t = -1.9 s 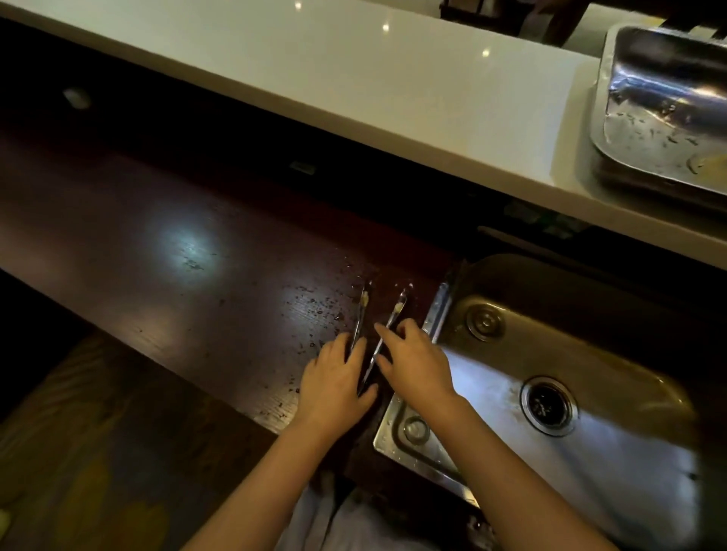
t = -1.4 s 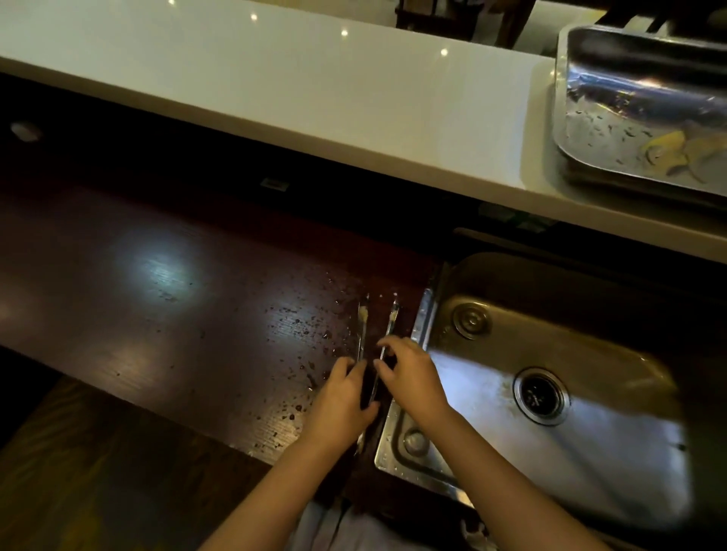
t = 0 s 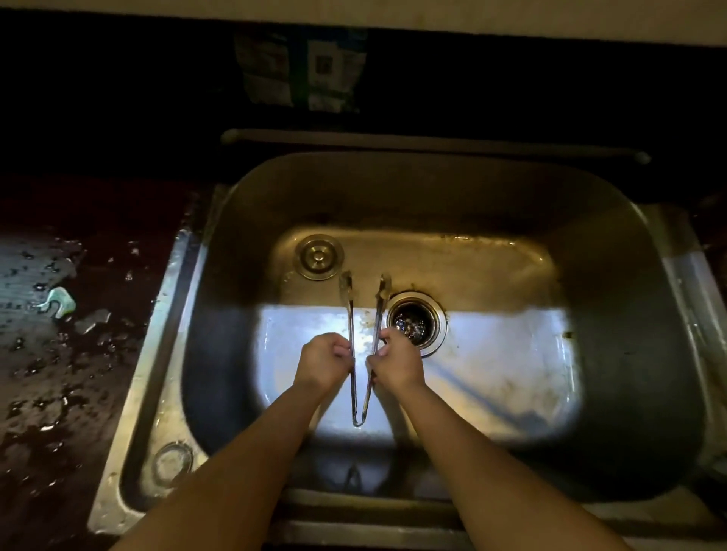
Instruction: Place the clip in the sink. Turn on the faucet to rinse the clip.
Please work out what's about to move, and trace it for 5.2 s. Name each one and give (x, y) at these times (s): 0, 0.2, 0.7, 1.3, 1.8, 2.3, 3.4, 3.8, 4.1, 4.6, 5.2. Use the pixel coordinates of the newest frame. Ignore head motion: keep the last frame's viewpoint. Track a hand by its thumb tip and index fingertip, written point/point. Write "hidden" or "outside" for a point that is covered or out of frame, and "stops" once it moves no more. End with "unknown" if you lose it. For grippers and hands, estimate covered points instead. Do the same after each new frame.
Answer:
stainless steel tongs (clip): (363, 350) (364, 351) (387, 360) (387, 360) (387, 360) (387, 360) (393, 332) (459, 358) (496, 392) (528, 407) (531, 406)
left hand: (340, 351)/(351, 353) (345, 351)/(344, 341) (482, 401)/(472, 372) (536, 465)/(520, 412) (535, 466)/(518, 411) (400, 364)/(401, 332) (387, 349)/(373, 311) (443, 386)/(459, 383) (472, 414)/(488, 433) (517, 433)/(502, 458) (526, 438)/(517, 463)
right hand: (373, 358)/(374, 336) (373, 353)/(378, 337) (513, 398)/(507, 369) (649, 510)/outside (664, 475)/outside (445, 374)/(443, 335) (411, 331)/(398, 325) (453, 354)/(497, 329) (483, 393)/(524, 364) (566, 397)/(550, 354) (572, 397)/(551, 341)

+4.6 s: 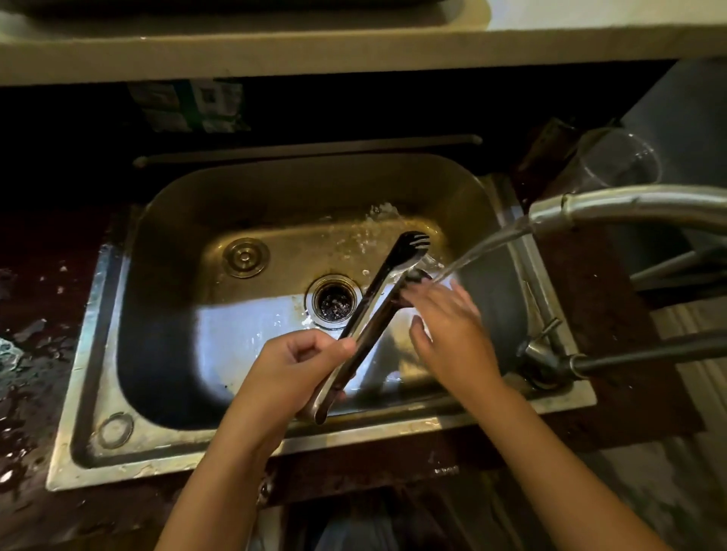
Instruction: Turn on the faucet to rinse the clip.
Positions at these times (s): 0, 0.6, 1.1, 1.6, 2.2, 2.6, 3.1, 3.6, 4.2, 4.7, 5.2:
stainless steel tongs (clip): (368, 324) (377, 326) (403, 296) (410, 291) (431, 329) (407, 323) (383, 328) (409, 306) (417, 284) (424, 287) (407, 316)
left hand: (351, 337)/(351, 360) (366, 344)/(367, 365) (387, 321)/(390, 335) (396, 311)/(403, 328) (405, 342)/(414, 338) (387, 359)/(394, 356) (353, 363)/(357, 365) (378, 339)/(385, 342) (397, 316)/(405, 321) (415, 314)/(437, 309) (400, 345)/(412, 347)
right hand: (416, 321)/(402, 292) (426, 322)/(407, 284) (407, 376)/(376, 351) (433, 326)/(410, 295) (422, 307)/(417, 318) (425, 311)/(411, 310) (435, 304)/(419, 272) (447, 299)/(429, 270) (423, 365)/(384, 345) (430, 276)/(401, 276) (393, 309)/(400, 295)

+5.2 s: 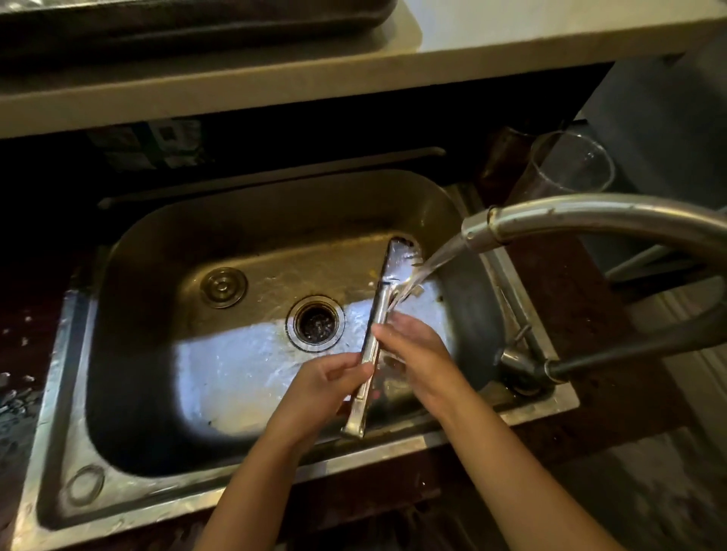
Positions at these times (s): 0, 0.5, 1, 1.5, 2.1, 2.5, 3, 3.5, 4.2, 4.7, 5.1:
stainless steel tongs (clip): (377, 335) (369, 360) (365, 348) (377, 338) (375, 365) (376, 366) (357, 364) (381, 326) (384, 326) (382, 309) (365, 340)
left hand: (374, 365)/(385, 366) (357, 388)/(370, 389) (356, 389)/(371, 377) (357, 385)/(357, 350) (368, 389)/(379, 394) (367, 382)/(382, 379) (383, 326)/(392, 337) (375, 342)/(385, 347) (381, 348)/(386, 343) (371, 330)/(369, 319) (395, 311)/(397, 318)
right hand: (364, 329)/(372, 313) (416, 254)/(416, 278) (417, 251)/(403, 271) (387, 287)/(397, 289) (379, 311)/(394, 288) (393, 277)/(402, 280) (386, 279)/(389, 284) (409, 256)/(411, 255) (425, 254)/(405, 256) (412, 264)/(422, 262) (405, 300)/(400, 283)

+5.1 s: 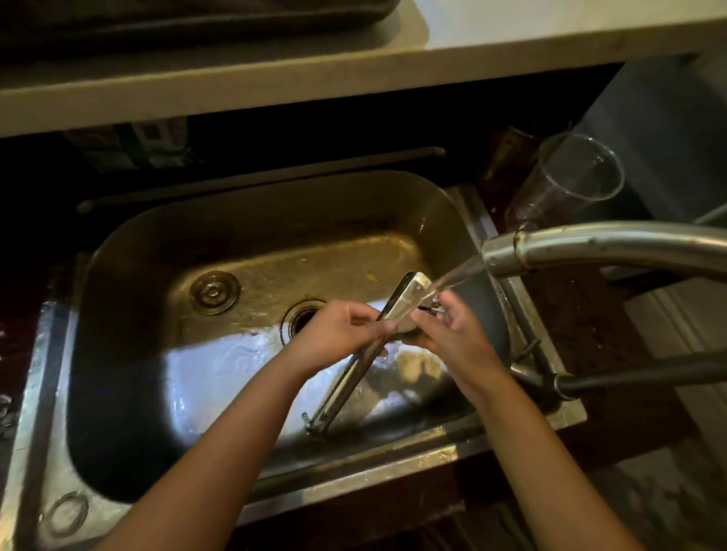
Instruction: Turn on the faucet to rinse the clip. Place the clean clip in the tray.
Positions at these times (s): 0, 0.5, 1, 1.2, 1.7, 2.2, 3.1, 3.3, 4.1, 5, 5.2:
stainless steel tongs (clip): (366, 354) (364, 351) (371, 353) (362, 372) (370, 370) (369, 369) (358, 383) (339, 370) (283, 392) (164, 320) outside
metal faucet lever: (529, 348) (529, 348) (529, 348) (529, 348) (529, 348) (530, 356) (531, 372) (533, 384) (533, 384) (533, 384) hidden
left hand: (397, 323)/(398, 330) (377, 343)/(384, 352) (337, 414)/(348, 430) (330, 437)/(344, 454) (335, 440)/(349, 451) (345, 431)/(359, 440) (330, 454)/(344, 457) (316, 438)/(341, 453) (265, 372)/(275, 385) (137, 335)/(144, 284) outside
right hand: (407, 311)/(402, 293) (414, 298)/(410, 283) (394, 304)/(404, 294) (394, 296)/(408, 299) (445, 308)/(464, 275) (474, 361)/(497, 316) (460, 397)/(474, 365) (434, 384)/(453, 348) (286, 376)/(286, 396) (172, 349)/(164, 281) outside

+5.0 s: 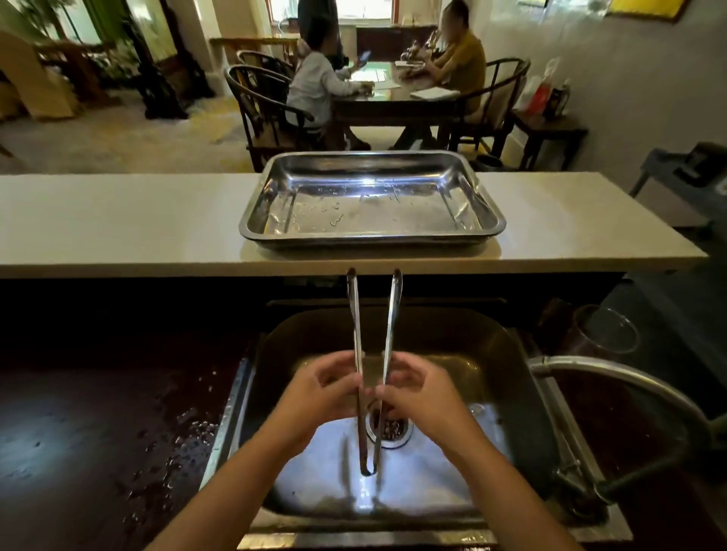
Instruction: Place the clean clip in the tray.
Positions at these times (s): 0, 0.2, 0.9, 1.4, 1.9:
stainless steel tongs (clip): (373, 373) (366, 281) (371, 138) (369, 210) (370, 212)
left hand: (362, 376)/(369, 354) (351, 296)/(356, 262) (365, 137)/(371, 139) (365, 206)/(366, 208) (362, 209)/(362, 212)
right hand: (371, 388)/(375, 354) (366, 308)/(371, 263) (376, 142)/(377, 124) (375, 214)/(377, 204) (374, 216)/(381, 207)

